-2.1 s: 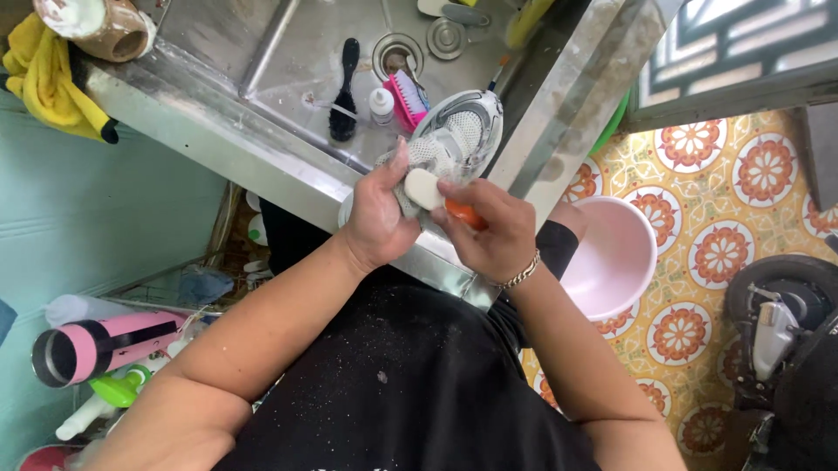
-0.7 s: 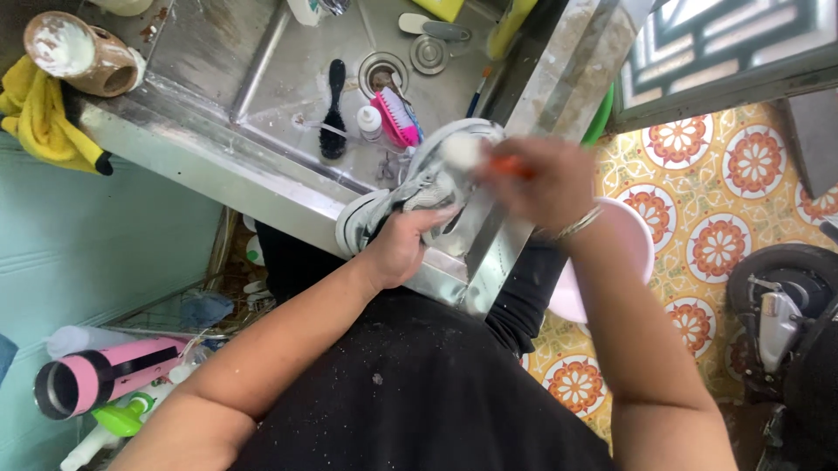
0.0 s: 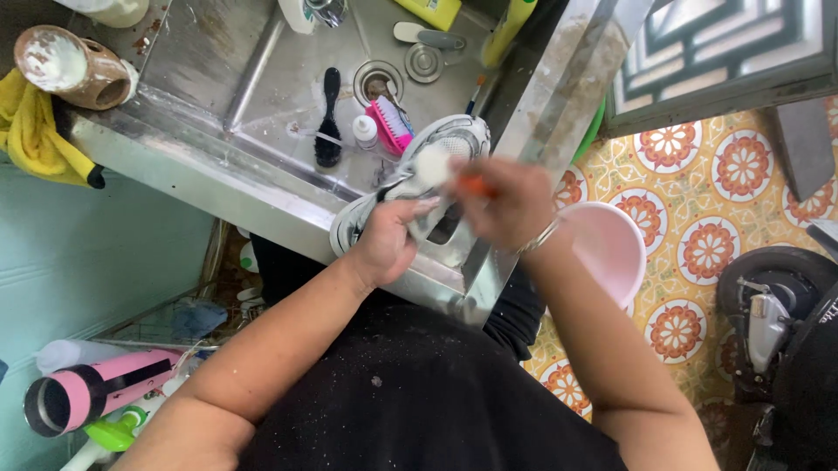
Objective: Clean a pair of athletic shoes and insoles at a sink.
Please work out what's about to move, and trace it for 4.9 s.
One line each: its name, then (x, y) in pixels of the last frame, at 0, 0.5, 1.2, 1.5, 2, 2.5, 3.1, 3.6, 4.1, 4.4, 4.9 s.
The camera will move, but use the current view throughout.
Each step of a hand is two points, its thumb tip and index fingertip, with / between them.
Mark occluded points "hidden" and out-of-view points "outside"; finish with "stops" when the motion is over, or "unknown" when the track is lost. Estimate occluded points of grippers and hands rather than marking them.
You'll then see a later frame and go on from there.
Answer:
white and grey athletic shoe: (411, 183) (408, 167) (416, 169) (417, 161) (400, 126) (372, 155) (302, 128) (297, 118) (292, 110) (332, 126) (320, 149)
orange-handled white scrub brush: (452, 174) (456, 155) (487, 117) (503, 122) (451, 169) (430, 168) (430, 154) (430, 145) stops
black shoe brush: (329, 120) (329, 120) (329, 120) (329, 120) (329, 120) (329, 120) hidden hidden hidden hidden (423, 123)
left hand: (422, 202)/(445, 193) (408, 181)/(430, 168) (415, 187)/(440, 169) (404, 173)/(430, 156) (365, 113)/(406, 90) (337, 134)/(372, 136) (257, 127)/(327, 121) unknown
right hand: (471, 172)/(481, 160) (466, 142)/(478, 136) (461, 139)/(475, 120) (476, 143)/(490, 134) (419, 218)/(431, 167) (415, 189)/(413, 179) (425, 123)/(442, 110) (301, 96)/(307, 83) (373, 125)/(375, 112) (398, 147)/(389, 132) (442, 146)/(453, 131)

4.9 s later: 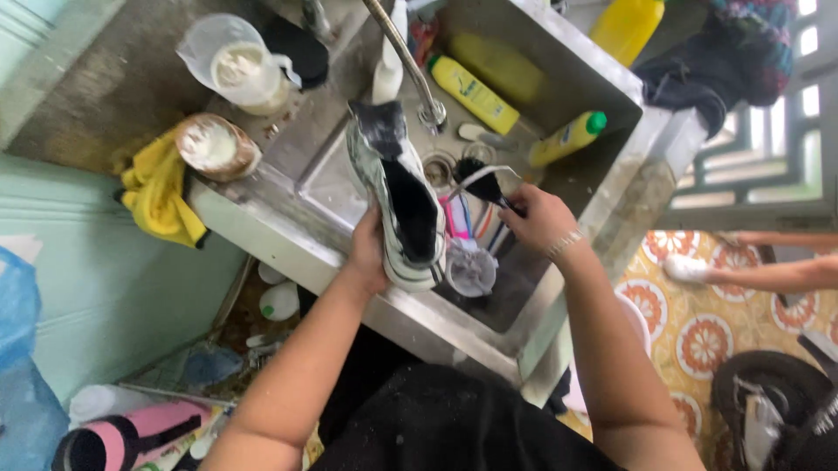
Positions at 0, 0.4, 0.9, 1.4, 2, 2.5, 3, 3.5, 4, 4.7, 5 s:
white and grey athletic shoe: (399, 203) (418, 197) (419, 198) (437, 198) (474, 183) (491, 172) (499, 198) (481, 169) (478, 171) (482, 175) (483, 166)
black shoe brush: (487, 187) (479, 260) (460, 253) (550, 244) (497, 245) (516, 230) (524, 225) (498, 233) stops
left hand: (376, 189)/(417, 186) (401, 184)/(440, 186) (404, 185)/(449, 187) (422, 186)/(461, 188) (454, 174)/(490, 181) (474, 166)/(505, 186) (484, 181)/(513, 200) (462, 156)/(488, 170) (460, 161)/(484, 167) (471, 163)/(489, 172) (467, 159)/(489, 167)
right hand: (502, 211)/(512, 198) (502, 269)/(502, 273) (473, 258)/(475, 256) (570, 304)/(566, 270) (519, 269)/(517, 249) (529, 253)/(527, 239) (533, 242)/(534, 223) (516, 259)/(517, 242) (513, 258)/(512, 243) (522, 272)/(518, 253) (518, 271)/(517, 252)

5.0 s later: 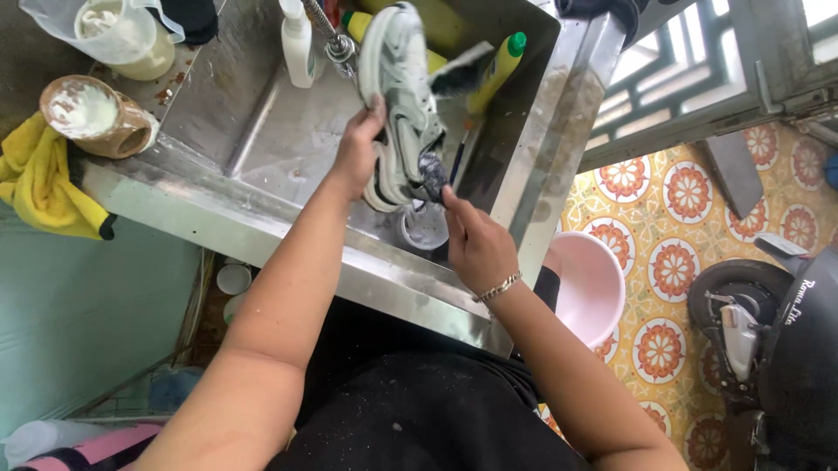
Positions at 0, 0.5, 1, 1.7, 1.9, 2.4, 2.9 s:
white and grey athletic shoe: (401, 110) (420, 131) (417, 120) (392, 111) (418, 130) (395, 114) (431, 138)
black shoe brush: (435, 181) (459, 161) (443, 169) (434, 176) (452, 152) (434, 168) (467, 140)
left hand: (381, 102)/(409, 113) (393, 115)/(422, 125) (405, 141)/(405, 120) (372, 102)/(411, 108) (392, 114)/(424, 125) (380, 101)/(417, 107) (407, 117)/(434, 129)
right hand: (456, 204)/(450, 185) (463, 185)/(458, 171) (451, 176)/(446, 167) (456, 190)/(452, 176) (460, 172)/(458, 162) (459, 181)/(456, 170) (468, 166)/(464, 154)

